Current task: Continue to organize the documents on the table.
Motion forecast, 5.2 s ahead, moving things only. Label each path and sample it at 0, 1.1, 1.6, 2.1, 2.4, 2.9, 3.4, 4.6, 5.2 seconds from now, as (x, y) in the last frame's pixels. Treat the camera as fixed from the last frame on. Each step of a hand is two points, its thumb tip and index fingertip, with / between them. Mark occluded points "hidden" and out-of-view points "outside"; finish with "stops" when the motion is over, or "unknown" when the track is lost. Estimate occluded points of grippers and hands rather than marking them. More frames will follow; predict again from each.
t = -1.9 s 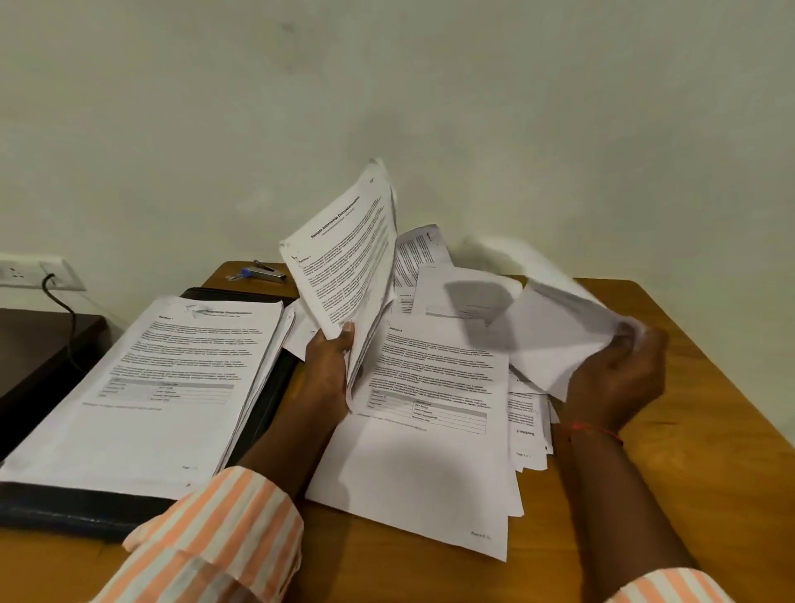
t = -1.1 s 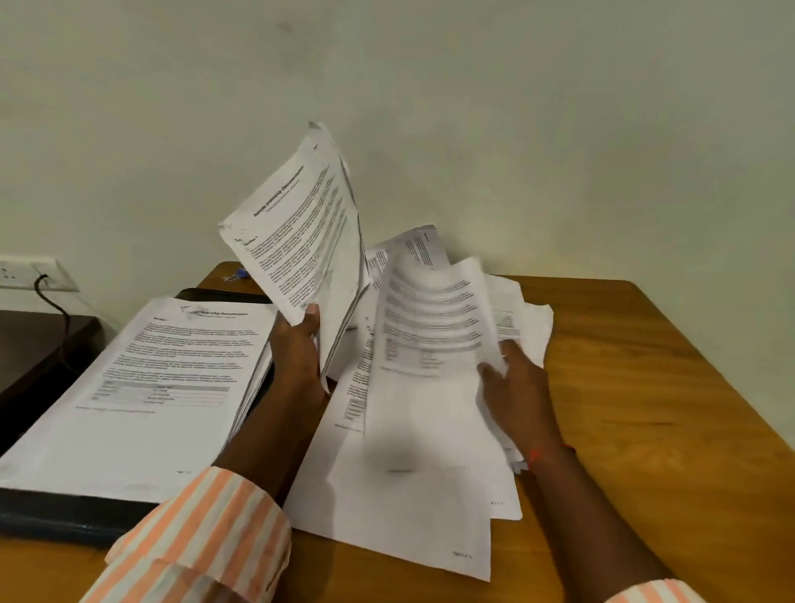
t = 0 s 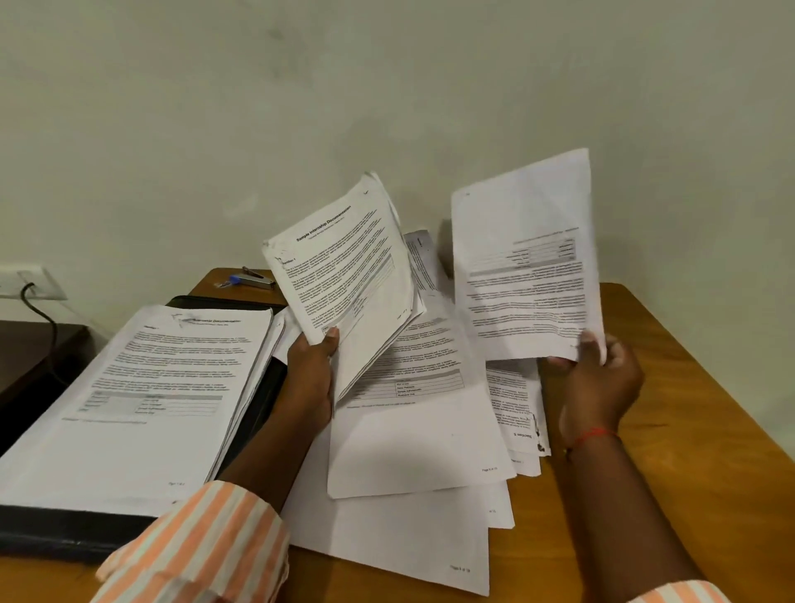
bundle of printed documents with title page: (348, 280) (346, 276) (410, 289) (398, 304) (399, 289) (427, 323) (425, 338) (436, 340) (434, 302)
single printed sheet: (525, 261) (564, 213) (506, 298) (506, 326) (558, 347) (558, 347) hidden hidden hidden
left hand: (338, 329)/(335, 314) (337, 330)/(337, 313) (379, 332)/(382, 318) (367, 341)/(370, 326) (371, 334)/(379, 317) (391, 353)/(392, 338) (360, 341)/(367, 330) (383, 336)/(385, 325) (357, 312)/(374, 309)
right hand: (589, 332)/(585, 331) (561, 330)/(560, 312) (414, 408)/(402, 402) (488, 372)/(481, 352) (487, 355)/(486, 350) (421, 392)/(409, 364) (467, 377)/(460, 353) (494, 340)/(492, 341) (478, 350)/(489, 322)

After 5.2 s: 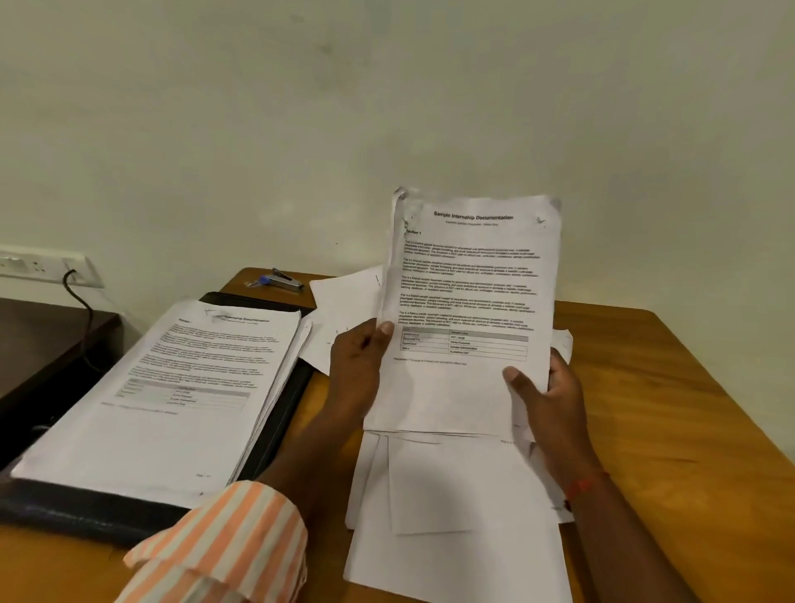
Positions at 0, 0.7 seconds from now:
bundle of printed documents with title page: (465, 317) (480, 310)
left hand: (388, 321)/(405, 320) (387, 319)/(358, 296)
right hand: (506, 369)/(518, 341) (533, 358)/(550, 336)

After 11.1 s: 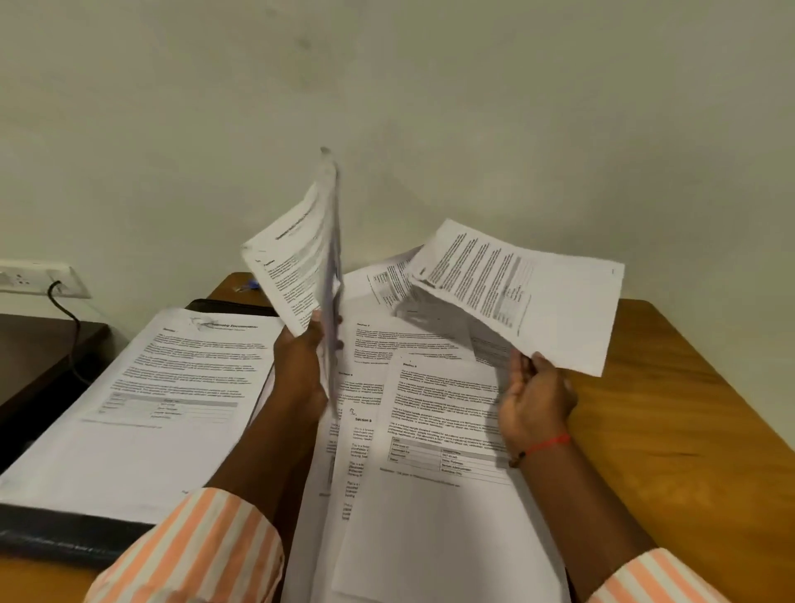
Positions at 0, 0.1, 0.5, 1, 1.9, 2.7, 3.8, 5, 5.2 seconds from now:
bundle of printed documents with title page: hidden (354, 276) (436, 322) (376, 294) (435, 287) (423, 307) (333, 273) (456, 334) (461, 373)
single printed sheet: hidden (513, 301) (520, 277) hidden hidden hidden hidden hidden hidden
single printed sheet: (441, 479) (441, 479) (441, 479) (441, 479) (441, 479) (441, 479) (458, 429) hidden hidden

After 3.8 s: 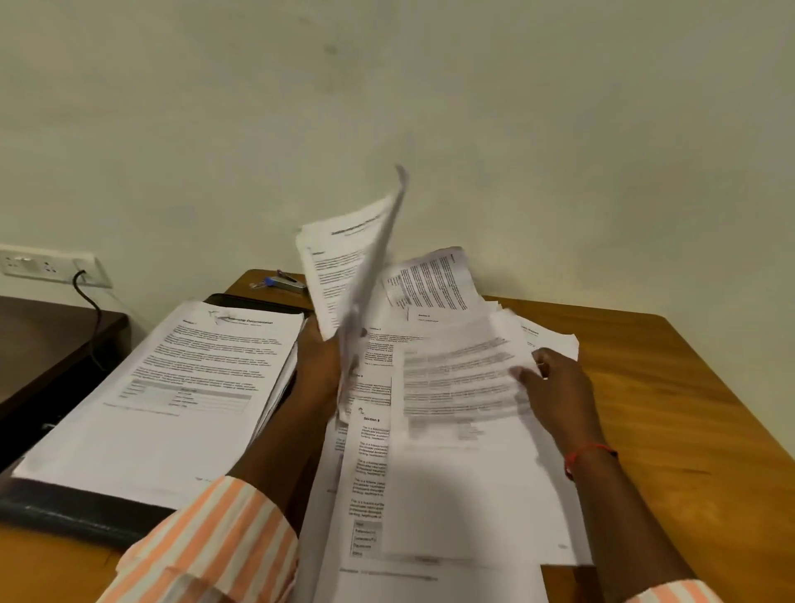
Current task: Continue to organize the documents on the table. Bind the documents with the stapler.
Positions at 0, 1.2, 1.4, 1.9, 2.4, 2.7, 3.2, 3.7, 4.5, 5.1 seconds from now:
bundle of printed documents with title page: (350, 274) (470, 337) (474, 376) (472, 388) (461, 367) (420, 393) (436, 382) (425, 368) (359, 431) (349, 425)
left hand: (346, 313)/(354, 315) (378, 307)/(383, 294) (383, 323)/(388, 317) (386, 358)/(380, 347) (385, 392)/(380, 373) (345, 298)/(347, 297) (346, 311)/(342, 304) (338, 296)/(340, 294) (303, 323)/(301, 320) (280, 334)/(268, 327)
right hand: (512, 370)/(514, 371) (537, 317)/(548, 297) (525, 376)/(541, 347) (503, 423)/(515, 397) (479, 437)/(491, 410) (457, 461)/(459, 407) (471, 397)/(487, 367) (457, 404)/(465, 372) (415, 355)/(418, 361) (304, 287)/(309, 282)

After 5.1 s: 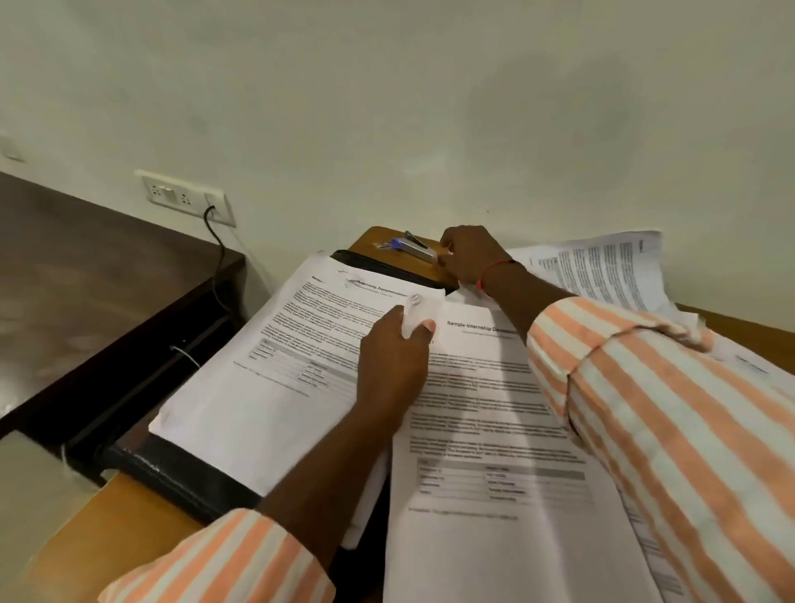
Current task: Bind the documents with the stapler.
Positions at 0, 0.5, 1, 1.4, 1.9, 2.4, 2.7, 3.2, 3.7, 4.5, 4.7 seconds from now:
bundle of printed documents with title page: (497, 448) (499, 440) (507, 449) (507, 453) (510, 462) (511, 465) (511, 466) (511, 458) (490, 459) (512, 456) (527, 445)
small blue and silver stapler: (415, 247) (417, 234) (482, 268) (486, 305) (478, 317) (478, 325) (475, 321) (485, 273) (433, 262) (418, 253) (418, 253)
left hand: (424, 315)/(405, 302) (424, 313)/(396, 297) (432, 312)/(414, 301) (447, 309)/(433, 307) (446, 313)/(428, 296) (447, 312)/(424, 294) (448, 314)/(433, 305) (446, 309)/(428, 296) (436, 316)/(441, 315) (438, 307)/(428, 307) (451, 310)/(451, 306)
right hand: (439, 257)/(444, 250) (441, 235)/(440, 231) (471, 287)/(485, 278) (465, 316)/(471, 283) (458, 331)/(470, 300) (455, 329)/(483, 307) (454, 327)/(479, 309) (507, 277)/(497, 278) (444, 269)/(457, 266) (542, 252)/(555, 270) (621, 313)/(613, 330)

